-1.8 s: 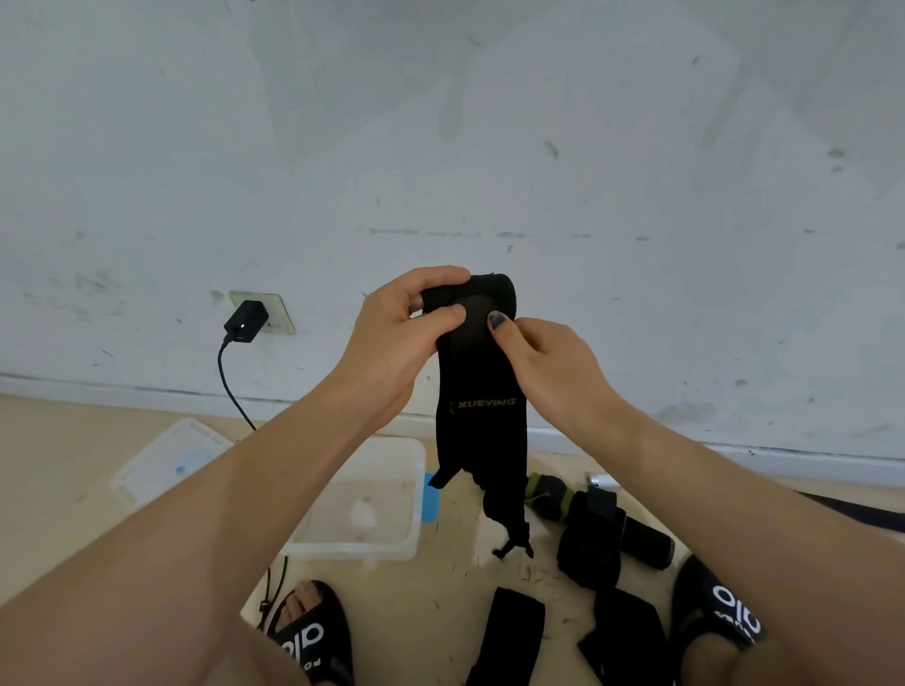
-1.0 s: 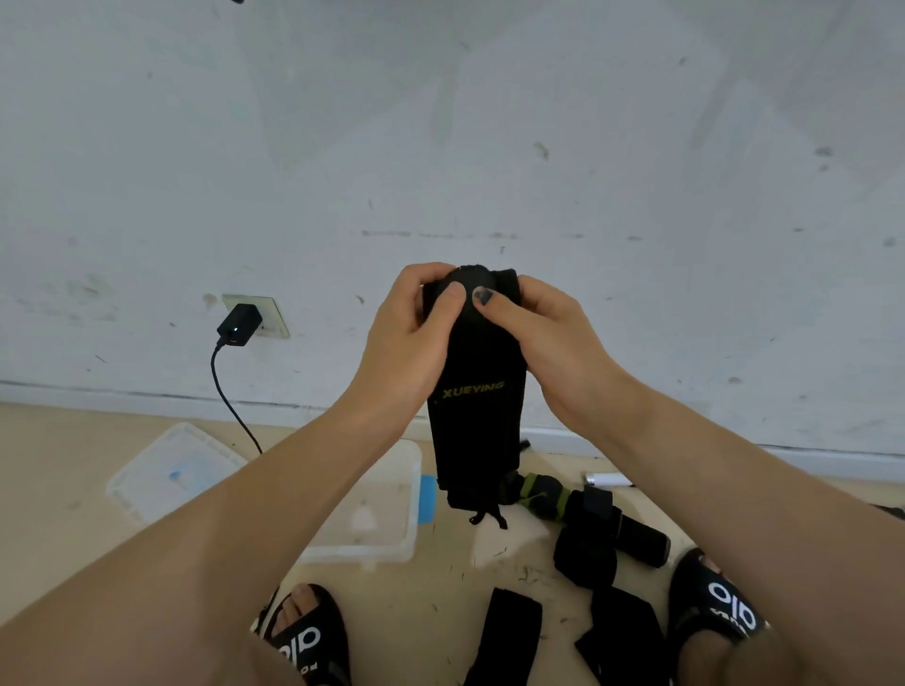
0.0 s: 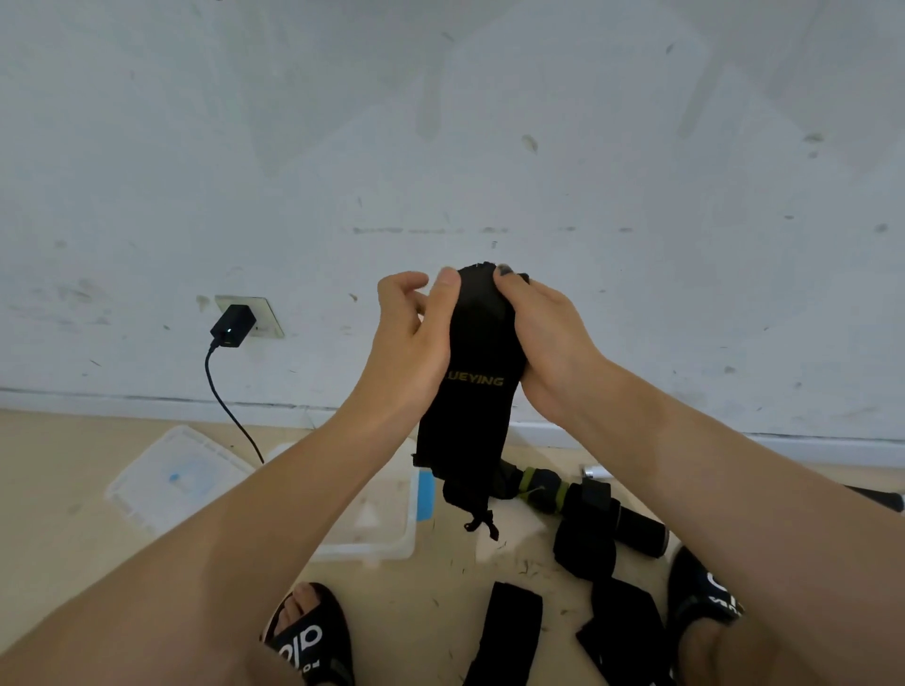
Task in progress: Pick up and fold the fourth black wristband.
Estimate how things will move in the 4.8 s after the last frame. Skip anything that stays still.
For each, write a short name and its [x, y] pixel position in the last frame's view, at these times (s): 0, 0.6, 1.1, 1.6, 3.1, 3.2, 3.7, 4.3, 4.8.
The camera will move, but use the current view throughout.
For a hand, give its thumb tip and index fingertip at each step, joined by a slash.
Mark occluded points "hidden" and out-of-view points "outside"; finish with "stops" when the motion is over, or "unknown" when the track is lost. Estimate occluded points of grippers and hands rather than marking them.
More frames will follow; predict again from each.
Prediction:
black wristband with yellow lettering: [474, 371] [480, 384] [454, 381] [465, 394] [494, 387] [496, 386] [494, 395] [476, 385] [482, 381]
left hand: [446, 269]/[438, 280] [437, 272]/[480, 301] [438, 298]/[469, 310] [451, 325]/[459, 349] [463, 333]/[458, 308] [469, 345]/[470, 321] [435, 337]/[449, 354] [447, 290]/[479, 293] [421, 262]/[474, 286]
right hand: [498, 273]/[469, 287] [481, 301]/[471, 333] [483, 346]/[476, 359] [490, 346]/[473, 343] [493, 346]/[487, 333] [496, 338]/[500, 323] [501, 321]/[500, 300] [497, 302]/[504, 280] [484, 309]/[486, 301]

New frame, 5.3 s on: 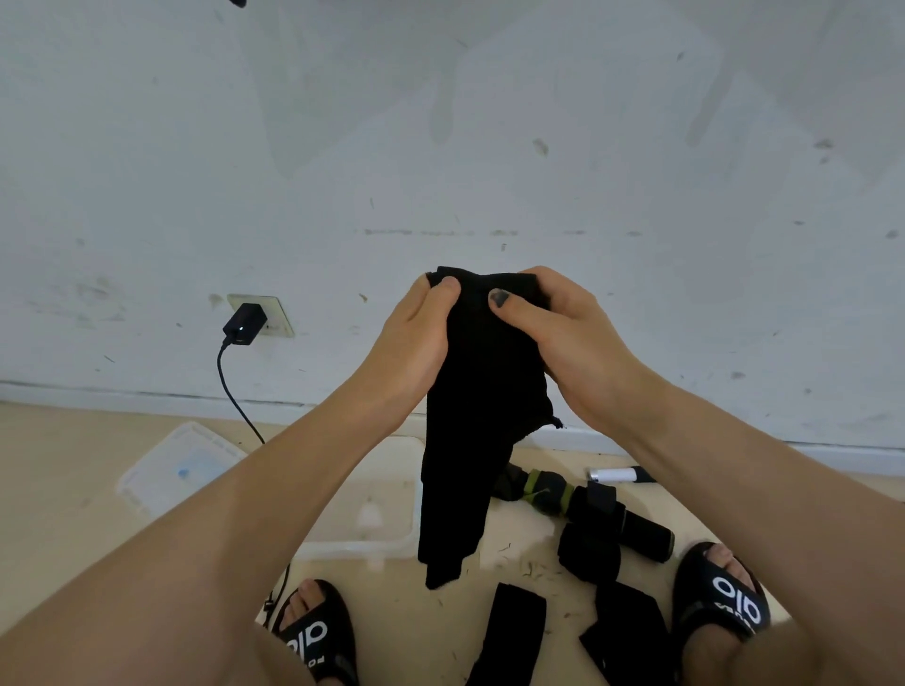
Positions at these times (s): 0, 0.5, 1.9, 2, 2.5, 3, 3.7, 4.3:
black wristband with yellow lettering: [478, 389] [481, 385] [499, 398] [497, 400] [469, 391] [518, 394] [476, 390] [462, 392]
left hand: [449, 276]/[471, 292] [459, 275]/[472, 285] [465, 305]/[477, 293] [470, 293]/[478, 292] [456, 304]/[473, 286] [472, 310]/[486, 313] [465, 309]/[468, 304] [460, 309]/[475, 297]
right hand: [495, 295]/[488, 301] [505, 282]/[491, 296] [497, 306]/[485, 296] [501, 309]/[490, 294] [500, 301]/[484, 308] [501, 306]/[492, 294] [540, 309]/[516, 313] [504, 317]/[527, 316]

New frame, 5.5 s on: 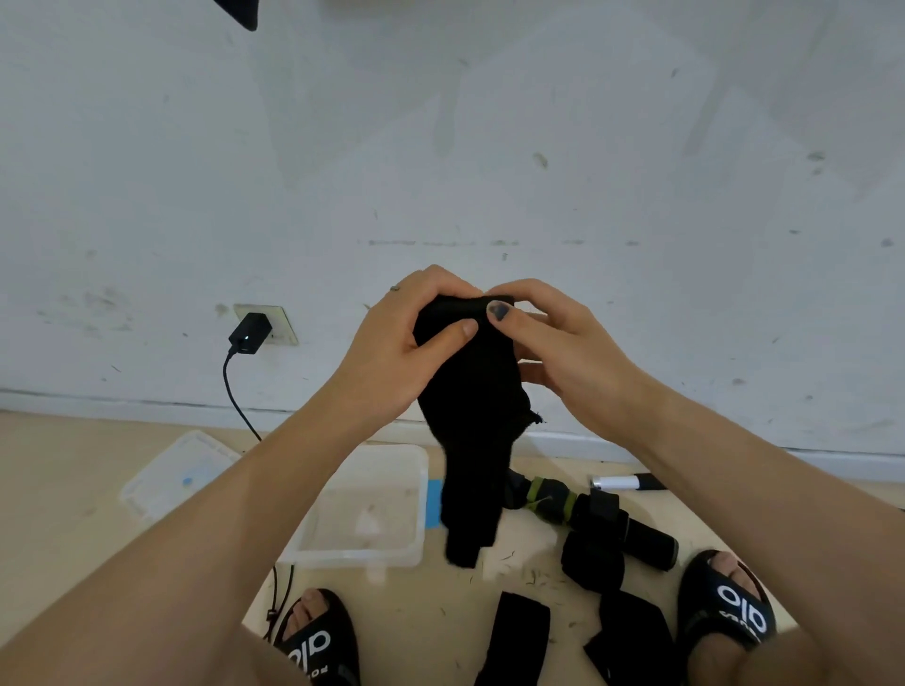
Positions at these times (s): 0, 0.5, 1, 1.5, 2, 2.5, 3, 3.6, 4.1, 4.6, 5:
black wristband with yellow lettering: [477, 399] [483, 408] [474, 396] [468, 389] [472, 404] [468, 388] [481, 397] [470, 399] [460, 402] [486, 393] [463, 414]
left hand: [471, 321]/[484, 298] [459, 286]/[467, 295] [458, 312]/[459, 297] [455, 304]/[459, 292] [458, 308]/[457, 277] [458, 305]/[462, 293] [445, 288]/[484, 312] [458, 321]/[469, 306] [459, 313]/[466, 303] [464, 298]/[471, 316] [461, 314]/[460, 296]
right hand: [496, 309]/[479, 310] [500, 320]/[492, 295] [503, 302]/[484, 295] [498, 309]/[482, 299] [504, 292]/[476, 309] [500, 298]/[482, 297] [503, 305]/[486, 303] [502, 299]/[493, 304] [501, 296]/[484, 308] [496, 305]/[496, 309] [493, 292]/[480, 295]

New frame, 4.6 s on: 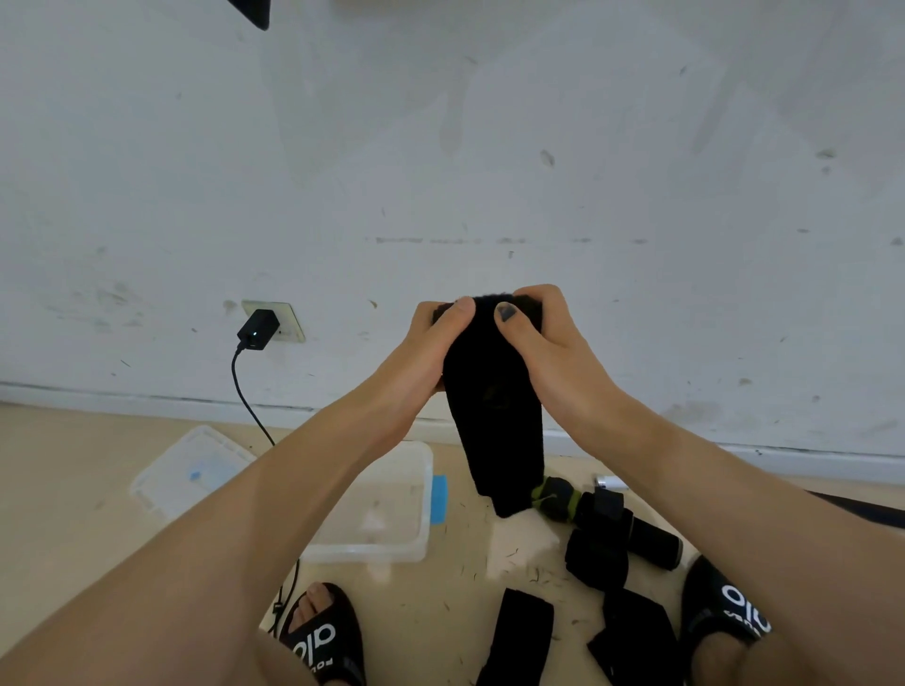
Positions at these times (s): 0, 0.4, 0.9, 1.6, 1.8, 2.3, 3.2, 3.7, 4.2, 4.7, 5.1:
black wristband with yellow lettering: [492, 389] [469, 409] [486, 388] [479, 386] [476, 405] [476, 383] [486, 385] [466, 374] [476, 379] [484, 372] [484, 359]
left hand: [471, 295]/[478, 312] [468, 310]/[467, 292] [465, 306]/[476, 309] [464, 290]/[471, 312] [464, 300]/[465, 305] [459, 284]/[477, 301] [470, 301]/[479, 326] [476, 306]/[470, 308] [459, 297]/[472, 311] [465, 298]/[477, 312] [466, 311]/[466, 296]
right hand: [503, 302]/[503, 306] [500, 289]/[487, 291] [499, 309]/[500, 290] [494, 306]/[489, 310] [493, 299]/[482, 303] [487, 311]/[479, 300] [491, 313]/[485, 315] [485, 303]/[475, 319] [477, 328]/[476, 310] [484, 319]/[490, 312] [486, 305]/[481, 310]

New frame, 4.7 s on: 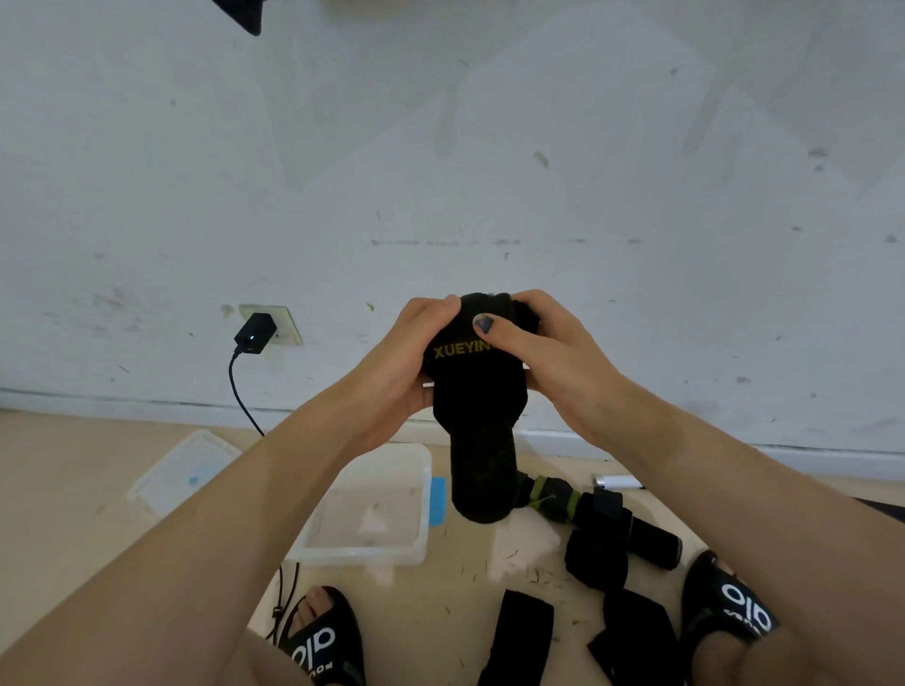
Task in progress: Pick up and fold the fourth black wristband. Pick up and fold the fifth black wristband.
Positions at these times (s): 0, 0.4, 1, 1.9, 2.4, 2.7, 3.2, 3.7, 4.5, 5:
black wristband with yellow lettering: [479, 373] [478, 360] [462, 338] [472, 368] [493, 383] [512, 398] [548, 445] [548, 481] [537, 515] [533, 527]
left hand: [458, 299]/[472, 313] [460, 313]/[460, 298] [449, 306]/[446, 302] [478, 339]/[476, 348] [478, 329]/[505, 362] [516, 366]/[513, 373] [540, 402]/[537, 417] [535, 423]/[537, 435] [514, 575]/[501, 551] [505, 649]/[501, 628]
right hand: [478, 320]/[484, 313] [480, 306]/[475, 311] [466, 353]/[480, 340] [500, 340]/[498, 353] [504, 337]/[490, 341] [525, 340]/[521, 334] [563, 374]/[555, 375] [547, 428]/[541, 426] [533, 537]/[543, 499] [537, 552]/[548, 514]

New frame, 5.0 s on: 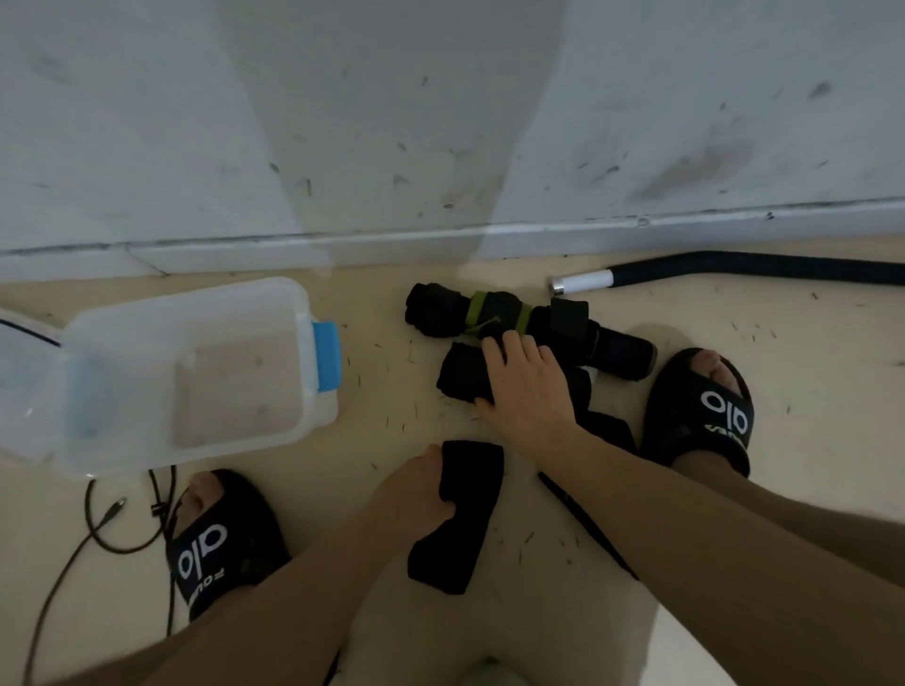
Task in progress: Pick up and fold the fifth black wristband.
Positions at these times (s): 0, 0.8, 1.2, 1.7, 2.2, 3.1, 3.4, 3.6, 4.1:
black wristband with yellow lettering: [470, 372] [471, 397] stops
black wristband strap: [461, 515] [469, 543] [450, 666] outside hidden hidden hidden hidden [332, 253]
black wristband with white logo: [594, 498] [588, 510] [585, 528] [522, 630] [516, 408] [387, 180] hidden [269, 122] [287, 10]
left hand: [446, 499]/[439, 482] [436, 533]/[441, 539] [423, 509]/[407, 492] [107, 135]/[52, 294] unknown
right hand: [478, 395]/[491, 345] [575, 534]/[578, 536] [546, 488]/[529, 463] [371, 653]/[301, 428] [78, 177]/[63, 221] unknown

